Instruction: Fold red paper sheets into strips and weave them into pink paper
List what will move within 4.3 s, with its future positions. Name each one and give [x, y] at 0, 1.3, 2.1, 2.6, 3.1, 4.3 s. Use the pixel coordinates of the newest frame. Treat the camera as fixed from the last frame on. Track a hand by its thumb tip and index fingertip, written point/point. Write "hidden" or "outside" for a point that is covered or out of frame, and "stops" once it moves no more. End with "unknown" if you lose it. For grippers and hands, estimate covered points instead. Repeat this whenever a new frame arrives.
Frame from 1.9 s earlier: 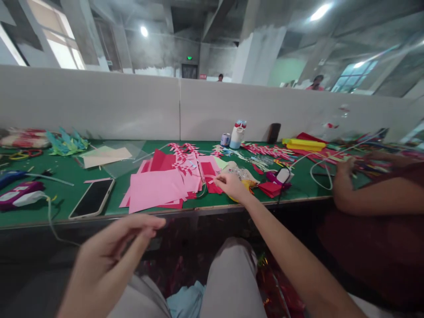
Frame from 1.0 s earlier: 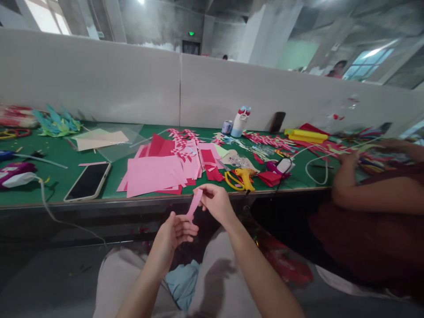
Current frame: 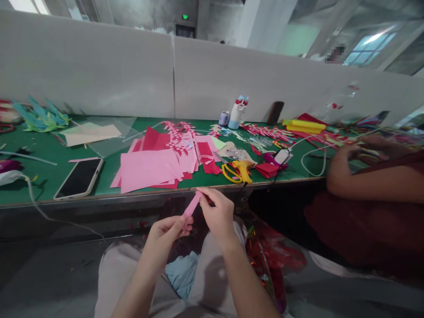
left hand: [187, 216]/[191, 221] [177, 226]/[180, 224] [176, 216]/[174, 214] [175, 215]/[173, 215] [174, 215]/[173, 216] [172, 215]/[169, 220]
right hand: [204, 194]/[195, 190] [184, 213]/[179, 214] [187, 204]/[183, 208] [187, 204]/[183, 209] [186, 204]/[183, 211] [200, 197]/[205, 211]

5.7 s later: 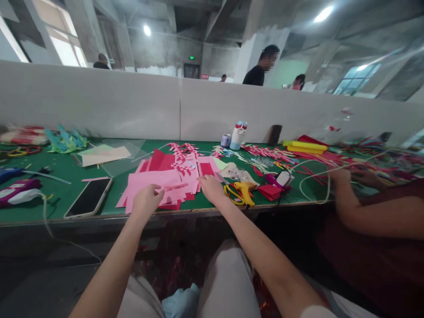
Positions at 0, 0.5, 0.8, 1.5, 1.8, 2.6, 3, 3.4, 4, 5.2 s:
pink paper strip: hidden [197, 180] [199, 195] [200, 215] [198, 227] [188, 244] [188, 232] [190, 236] [192, 229] [191, 231]
left hand: [163, 191]/[161, 189] [184, 208]/[186, 212] [199, 219]/[196, 211] [192, 232]/[200, 238] [195, 239]/[200, 240] [189, 236]/[194, 238] [190, 243]/[192, 236] [193, 248]/[193, 238] [186, 232]/[186, 234] [183, 232]/[183, 234]
right hand: [203, 184]/[197, 181] [197, 175]/[197, 176] [200, 190]/[201, 193] [203, 200]/[204, 200] [201, 204]/[202, 203] [197, 236]/[188, 234] [209, 221]/[199, 212] [191, 230]/[192, 231] [195, 225]/[196, 226] [193, 231]/[195, 231]

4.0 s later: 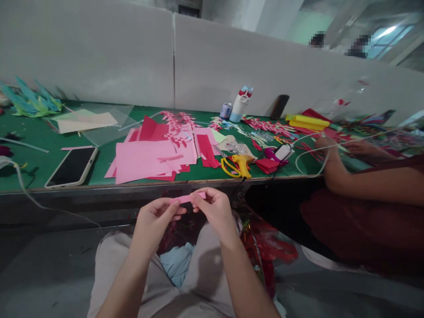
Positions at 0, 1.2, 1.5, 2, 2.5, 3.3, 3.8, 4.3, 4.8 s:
pink paper strip: [187, 199] [186, 200] [184, 200] [183, 199] [185, 204] [182, 216] [182, 219] [181, 220] [184, 222]
left hand: [181, 201]/[181, 203] [178, 202]/[178, 204] [177, 201]/[176, 203] [171, 201]/[171, 203] [177, 206]/[175, 204] [185, 205]/[181, 207] [184, 203]/[180, 211] [183, 209]/[179, 211] [182, 207]/[180, 209]
right hand: [190, 194]/[191, 195] [188, 200]/[190, 200] [189, 199]/[190, 199] [195, 192]/[196, 198] [193, 196]/[194, 200] [184, 203]/[184, 206] [184, 207]/[183, 209] stops

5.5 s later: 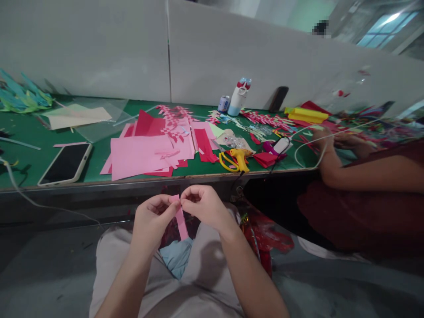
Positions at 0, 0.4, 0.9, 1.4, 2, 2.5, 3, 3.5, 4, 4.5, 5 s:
pink paper strip: [180, 217] [173, 216] [177, 221] [182, 210] [191, 161] [189, 146] hidden hidden hidden hidden hidden
wide red paper strip: [203, 145] [203, 145] [203, 145] [203, 145] [203, 145] [203, 145] [203, 145] [203, 145] [203, 145] [203, 145] [202, 135]
left hand: [179, 201]/[176, 203] [177, 201]/[172, 206] [180, 208]/[175, 210] [180, 198]/[175, 202] [156, 141]/[157, 146] [159, 150]/[160, 148] [161, 153]/[164, 155] [153, 148]/[154, 148] [159, 156]/[161, 154] [155, 142]/[158, 143] [171, 137]/[173, 139]
right hand: [182, 203]/[181, 206] [189, 198]/[186, 206] [185, 205]/[184, 205] [181, 212]/[181, 217] [194, 163]/[191, 169] [186, 148]/[188, 143] [171, 159]/[169, 153] [192, 149]/[193, 149] [200, 140]/[198, 137] [208, 143]/[212, 146] [207, 133]/[208, 136]

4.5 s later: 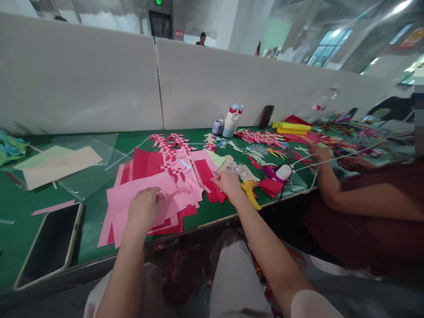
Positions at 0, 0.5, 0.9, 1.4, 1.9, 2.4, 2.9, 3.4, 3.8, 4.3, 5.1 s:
wide red paper strip: [207, 179] [204, 168] [198, 154] [193, 162] [192, 168] [191, 170] [191, 170] [189, 171] [186, 172] [182, 169] [196, 171]
left hand: [160, 194]/[161, 190] [176, 187]/[178, 184] [187, 182]/[189, 182] [198, 177]/[195, 177] [202, 178]/[199, 183] [202, 179]/[200, 185] [200, 181]/[198, 184] [200, 183]/[198, 187] [196, 181]/[194, 186] [192, 177]/[191, 182] [191, 180]/[187, 181]
right hand: [213, 179]/[217, 181] [211, 170]/[212, 173] [213, 156]/[213, 157] [205, 158]/[206, 158] [204, 164]/[206, 164] [205, 165]/[207, 166] [205, 166]/[206, 167] [204, 166]/[204, 168] [216, 149]/[212, 155] [218, 169]/[213, 177] [223, 171]/[222, 179]

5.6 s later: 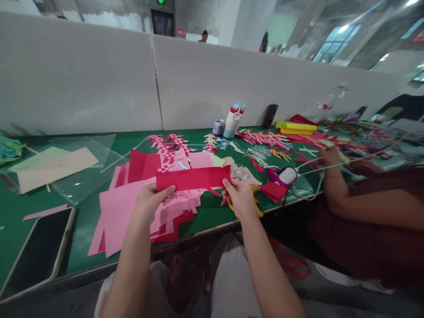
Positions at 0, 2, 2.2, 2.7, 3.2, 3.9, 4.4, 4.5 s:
pink paper sheet: [134, 212] [149, 207] [155, 197] [179, 172] [184, 169] [151, 175] [172, 147] [171, 147]
red paper sheet: [143, 165] [143, 165] [143, 165] [143, 165] [145, 183] [142, 165] [169, 170] [168, 169]
left hand: [178, 186]/[173, 190] [117, 203]/[113, 207] [125, 191]/[122, 195] [124, 198]/[119, 206] [131, 192]/[129, 199] [114, 187]/[122, 197] [139, 211]/[126, 214] [139, 212]/[125, 213]
right hand: [222, 178]/[221, 187] [208, 194]/[220, 179] [175, 223]/[176, 190] [190, 182]/[186, 176] [187, 181]/[186, 177] [161, 194]/[157, 184] [176, 179]/[175, 175] [176, 180]/[174, 176]

